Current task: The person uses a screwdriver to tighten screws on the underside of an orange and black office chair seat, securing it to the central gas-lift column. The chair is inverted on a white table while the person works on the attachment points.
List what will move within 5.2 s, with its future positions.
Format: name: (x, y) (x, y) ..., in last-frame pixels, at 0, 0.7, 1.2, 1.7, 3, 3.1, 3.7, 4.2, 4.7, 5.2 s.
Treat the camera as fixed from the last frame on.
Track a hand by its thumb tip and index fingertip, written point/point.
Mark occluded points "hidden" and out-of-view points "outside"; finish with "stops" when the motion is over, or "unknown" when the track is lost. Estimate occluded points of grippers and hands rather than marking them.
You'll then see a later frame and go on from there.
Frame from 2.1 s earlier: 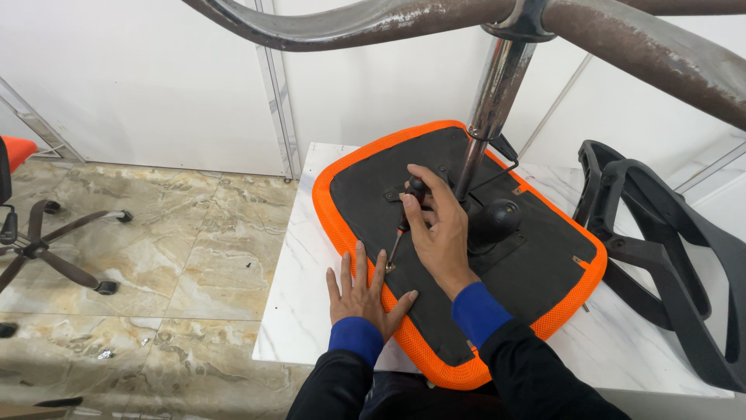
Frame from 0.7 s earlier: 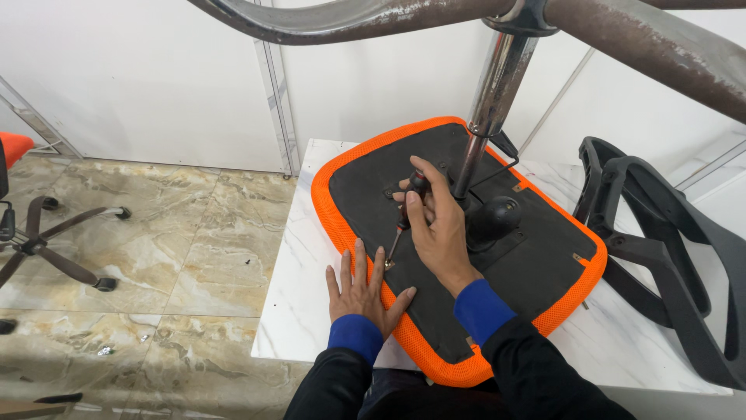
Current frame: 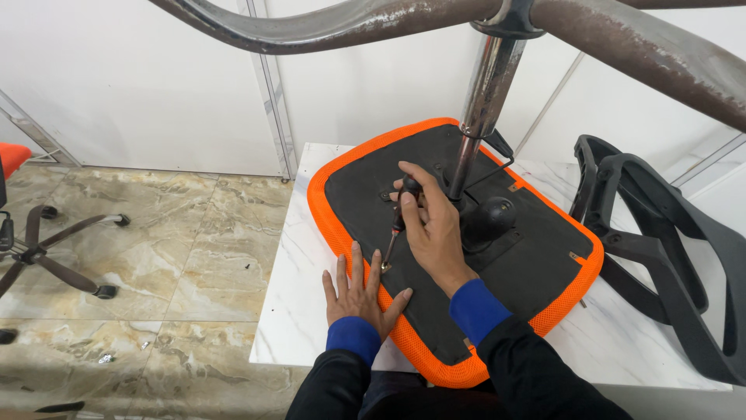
screwdriver with dark red and black handle: (400, 217) (399, 219) (398, 216) (395, 220) (383, 223) (381, 222) (388, 220) (383, 227) (380, 232) (388, 224)
right hand: (405, 193)/(402, 164) (399, 197)/(402, 167) (405, 195)/(402, 162) (392, 201)/(396, 173) (375, 211)/(377, 184) (374, 210)/(377, 186) (393, 203)/(397, 173) (380, 211)/(385, 183) (384, 204)/(378, 197) (402, 186)/(388, 190)

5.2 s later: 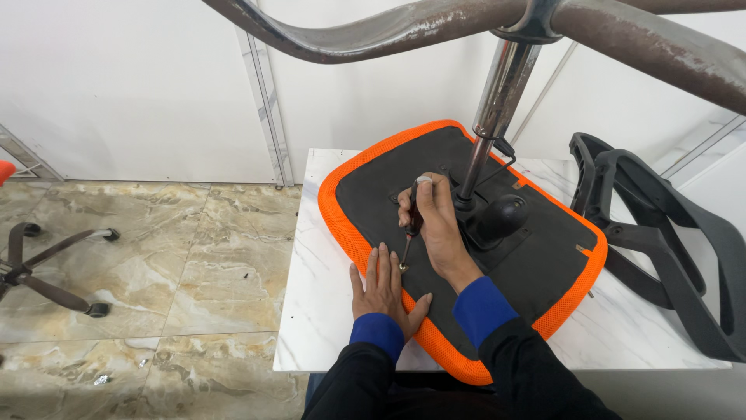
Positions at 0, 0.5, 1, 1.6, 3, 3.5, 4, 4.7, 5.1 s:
right hand: (429, 181)/(411, 186) (441, 177)/(401, 197) (439, 180)/(407, 208) (443, 186)/(402, 201) (444, 189)/(410, 196) (427, 193)/(412, 194) (445, 188)/(408, 200) (410, 193)/(415, 184) (409, 192)/(428, 164)

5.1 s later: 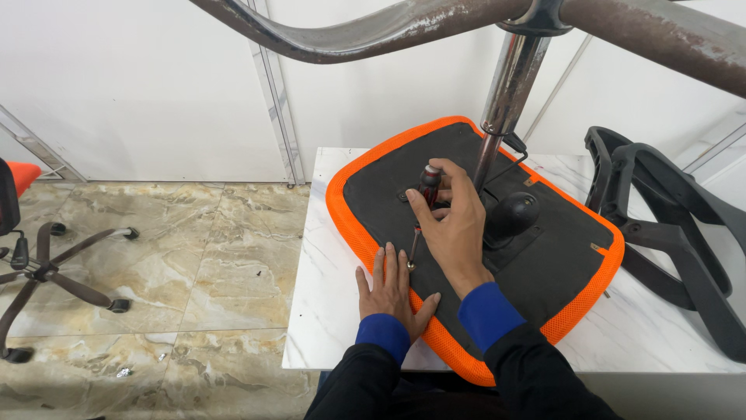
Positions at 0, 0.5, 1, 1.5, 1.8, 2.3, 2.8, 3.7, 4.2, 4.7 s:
right hand: (413, 193)/(432, 164) (423, 190)/(428, 164) (431, 187)/(436, 156) (418, 190)/(425, 164) (431, 185)/(427, 160) (425, 190)/(435, 162) (431, 187)/(431, 160) (426, 190)/(421, 166) (416, 197)/(415, 170) (422, 196)/(428, 171)

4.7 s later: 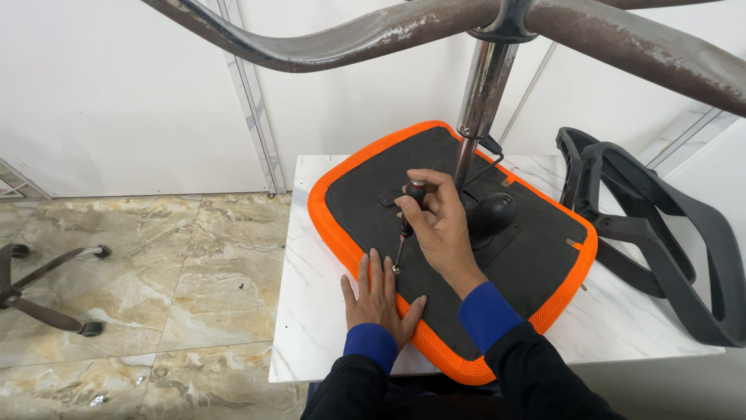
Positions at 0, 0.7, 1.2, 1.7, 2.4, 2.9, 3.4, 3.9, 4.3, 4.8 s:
left hand: (424, 299)/(386, 258) (424, 300)/(385, 258) (424, 301)/(386, 260) (425, 300)/(387, 259) (425, 299)/(387, 259) (425, 299)/(387, 258) (426, 300)/(387, 259) (426, 299)/(388, 257) (419, 293)/(385, 258) (395, 270)/(391, 267)
right hand: (405, 201)/(410, 176) (448, 186)/(432, 181) (454, 187)/(417, 196) (456, 188)/(412, 203) (455, 189)/(408, 210) (438, 196)/(416, 205) (450, 191)/(408, 208) (446, 191)/(415, 207) (440, 190)/(417, 197) (398, 204)/(410, 167)

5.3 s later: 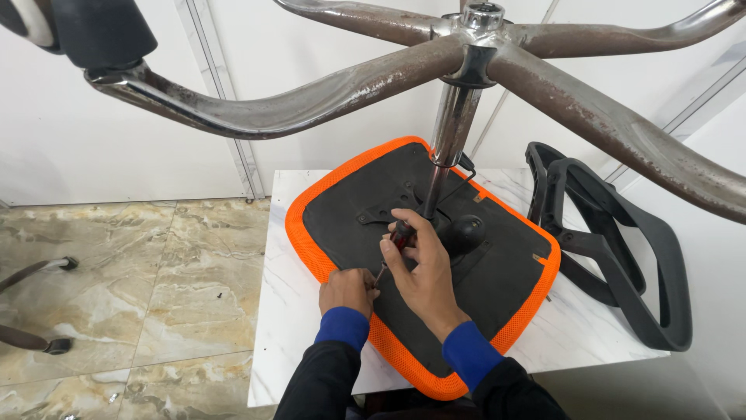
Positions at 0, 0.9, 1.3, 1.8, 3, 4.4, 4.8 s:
screwdriver with dark red and black handle: (394, 247) (382, 255) (374, 249) (374, 254) (380, 250) (391, 246) (394, 248)
right hand: (386, 243)/(393, 215) (378, 243)/(381, 213) (371, 242)/(377, 206) (368, 244)/(371, 211) (385, 243)/(382, 215) (421, 223)/(386, 230) (427, 227)/(389, 241)

